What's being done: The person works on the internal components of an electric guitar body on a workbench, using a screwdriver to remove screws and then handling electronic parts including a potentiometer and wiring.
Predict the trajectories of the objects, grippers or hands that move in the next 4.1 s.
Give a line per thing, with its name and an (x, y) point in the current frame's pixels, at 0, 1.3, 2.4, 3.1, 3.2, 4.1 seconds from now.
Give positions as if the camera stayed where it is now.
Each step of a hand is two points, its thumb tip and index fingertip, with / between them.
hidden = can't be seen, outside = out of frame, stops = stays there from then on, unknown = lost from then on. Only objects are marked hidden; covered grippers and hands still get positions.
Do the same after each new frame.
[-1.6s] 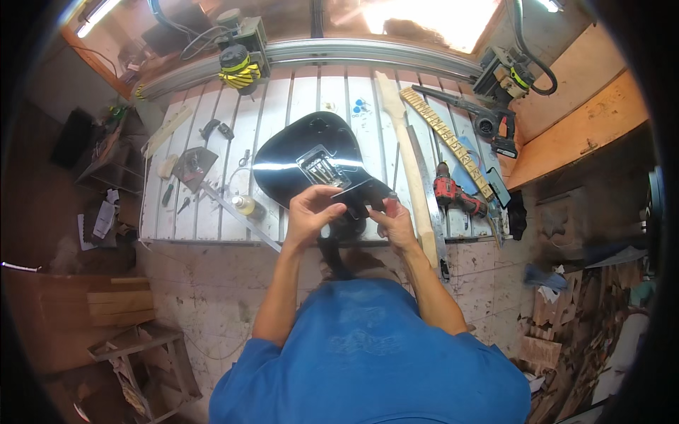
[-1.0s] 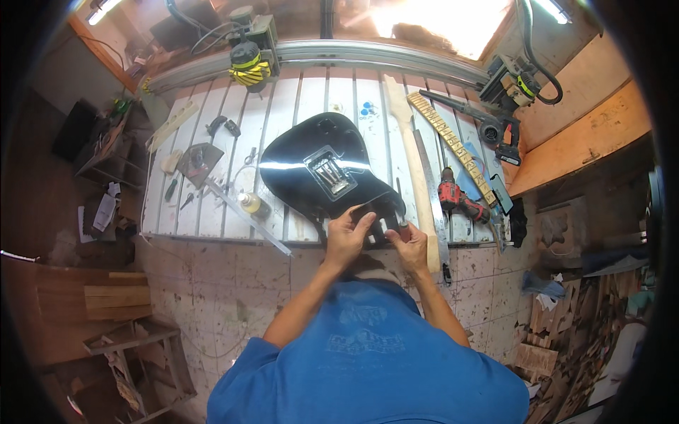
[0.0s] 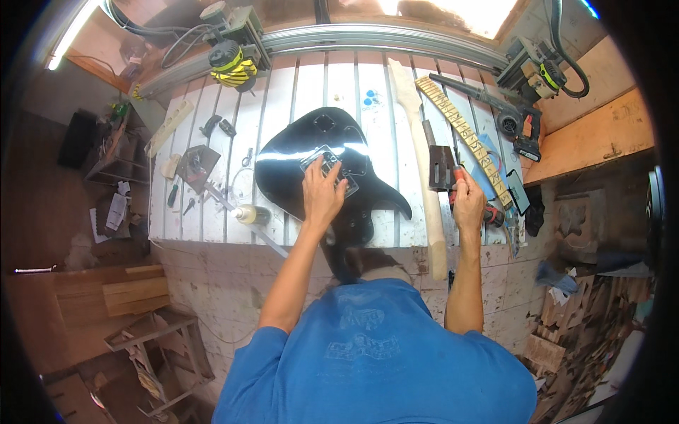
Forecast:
red-handled screwdriver: (459, 173) (350, 128) (339, 137) stops
left hand: (344, 182)/(338, 162) (331, 172)/(343, 151) (355, 144)/(350, 131) (351, 147)/(350, 130) (350, 143)/(348, 126) (348, 148)/(347, 136)
right hand: (455, 177)/(459, 170) (344, 135)/(352, 123) (340, 146)/(342, 139) (343, 143)/(339, 130) (344, 140)/(340, 128) (340, 148)/(330, 131)

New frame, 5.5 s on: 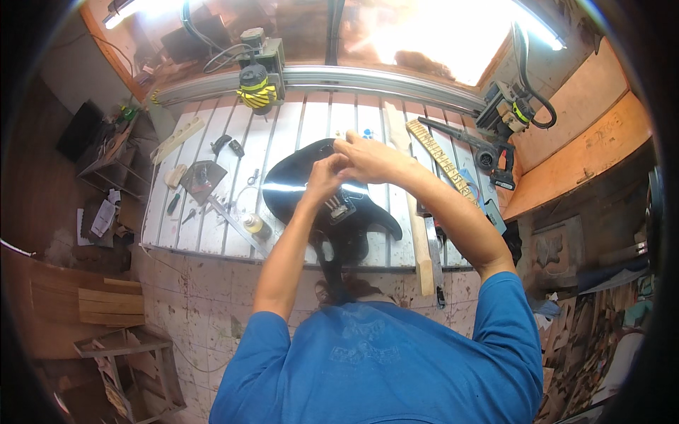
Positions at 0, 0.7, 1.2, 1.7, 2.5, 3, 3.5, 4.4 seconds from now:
red-handled screwdriver: (344, 165) (406, 175) (443, 196) (419, 171) (364, 139) (359, 140) (344, 129) (359, 135)
left hand: (354, 175)/(350, 160) (340, 189)/(338, 187) (368, 149)/(365, 147) (347, 144)/(355, 143) (339, 159)/(352, 155) (337, 161)/(348, 154) (341, 133)/(345, 129) (349, 170)/(351, 157)
right hand: (344, 170)/(349, 158) (419, 182)/(418, 177) (457, 205)/(459, 203) (432, 175)/(435, 170) (364, 133)/(370, 127) (355, 132)/(365, 124) (349, 131)/(352, 124) (360, 134)/(362, 129)

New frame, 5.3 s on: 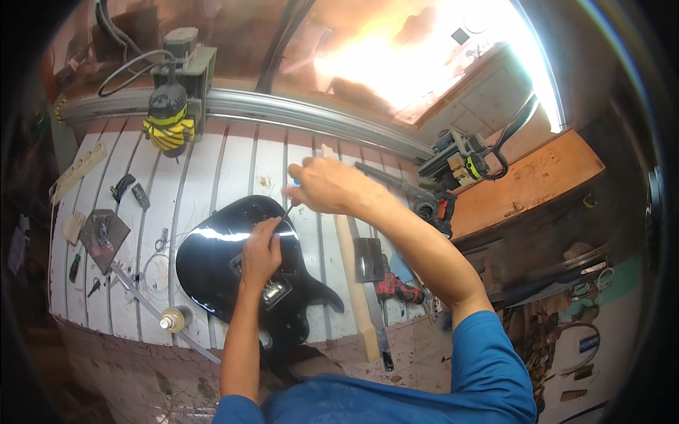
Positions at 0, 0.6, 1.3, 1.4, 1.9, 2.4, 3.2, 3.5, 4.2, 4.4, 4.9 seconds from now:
red-handled screwdriver: (293, 202) (298, 202) (298, 204) (298, 203) (291, 194) (287, 197) (344, 194) (385, 238) (384, 268) (384, 271) (388, 279)
left hand: (276, 236)/(279, 219) (287, 225)/(283, 218) (271, 223)/(279, 217) (272, 223)/(280, 218) (272, 222)/(279, 219) (275, 225)/(278, 218) (275, 220)/(272, 219) (272, 221)/(271, 222) (263, 222)/(262, 216) (262, 221)/(259, 214) (275, 208)/(265, 206)
right hand: (298, 190)/(307, 185) (299, 197)/(306, 190) (308, 193)/(301, 185) (306, 193)/(300, 185) (291, 188)/(290, 183) (288, 187)/(279, 179) (360, 189)/(360, 187) (404, 236)/(402, 236) (400, 266)/(398, 267) (400, 269)/(398, 270) (405, 277)/(401, 279)

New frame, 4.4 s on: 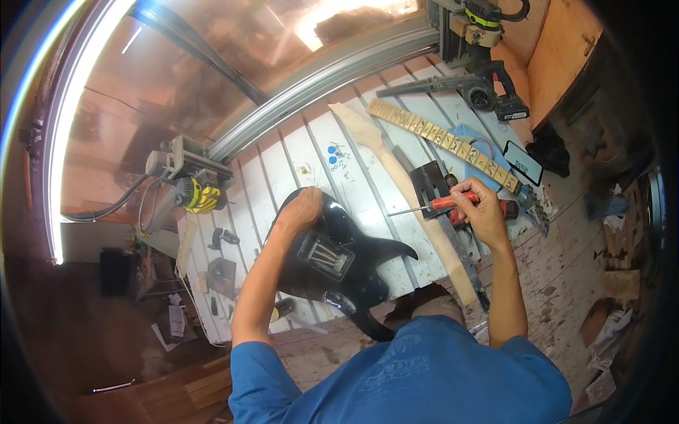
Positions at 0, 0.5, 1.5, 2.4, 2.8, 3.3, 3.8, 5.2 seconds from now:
red-handled screwdriver: (436, 204) (448, 209) (362, 204) (331, 199) (331, 201) (329, 202) (329, 203) (324, 193)
left hand: (321, 202)/(315, 199) (322, 187)/(314, 190) (327, 212)/(341, 200) (338, 214)/(351, 202) (338, 214)/(350, 202) (340, 214)/(352, 203) (341, 213)/(353, 202) (347, 194)/(339, 179)
right hand: (454, 194)/(455, 196) (468, 200)/(467, 203) (363, 211)/(365, 194) (326, 195)/(328, 181) (323, 195)/(328, 182) (320, 194)/(324, 182) (317, 194)/(325, 181) (323, 205)/(318, 190)

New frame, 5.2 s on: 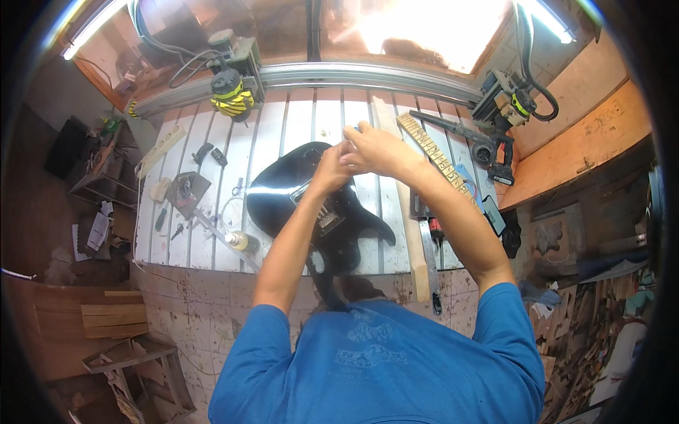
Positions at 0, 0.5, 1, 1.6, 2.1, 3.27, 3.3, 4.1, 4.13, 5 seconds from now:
red-handled screwdriver: (351, 153) (350, 156) (357, 161) (420, 181) (425, 202) (350, 186) (350, 186) (339, 180) stops
left hand: (365, 165)/(361, 151) (362, 161)/(359, 146) (355, 184)/(352, 172) (351, 165)/(349, 164) (350, 142)/(351, 139) (325, 201)/(343, 196) (325, 201)/(343, 196) (348, 186)/(349, 175) stops
right hand: (352, 159)/(354, 145) (349, 162)/(353, 146) (366, 160)/(363, 157) (438, 196)/(440, 194) (439, 217)/(442, 212) (353, 183)/(355, 173) (353, 183)/(355, 173) (335, 184)/(337, 168) (335, 183)/(338, 165) (340, 186)/(341, 177)

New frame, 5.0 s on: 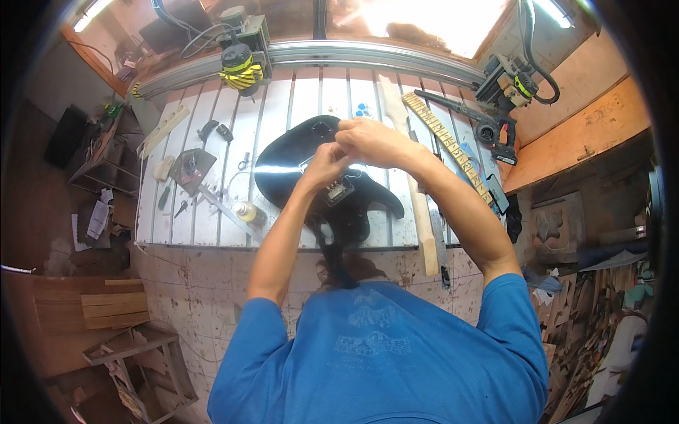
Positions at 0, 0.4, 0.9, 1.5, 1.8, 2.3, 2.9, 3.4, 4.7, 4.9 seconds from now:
red-handled screwdriver: (349, 153) (349, 153) (347, 151) (373, 155) (437, 170) (442, 186) (375, 152) (369, 154) (362, 153) (358, 150)
left hand: (358, 161)/(358, 149) (358, 160)/(356, 150) (357, 161)/(351, 150) (343, 177)/(342, 173) (352, 153)/(349, 150) (355, 125)/(351, 123) (337, 174)/(361, 167) (341, 174)/(362, 168) (369, 163)/(371, 154) (372, 162)/(369, 146)
right hand: (350, 155)/(351, 146) (350, 158)/(351, 142) (346, 155)/(350, 144) (380, 153)/(384, 149) (450, 173)/(452, 174) (456, 190)/(459, 189) (375, 150)/(384, 140) (370, 149)/(380, 141) (359, 155)/(365, 140) (360, 159)/(361, 141)

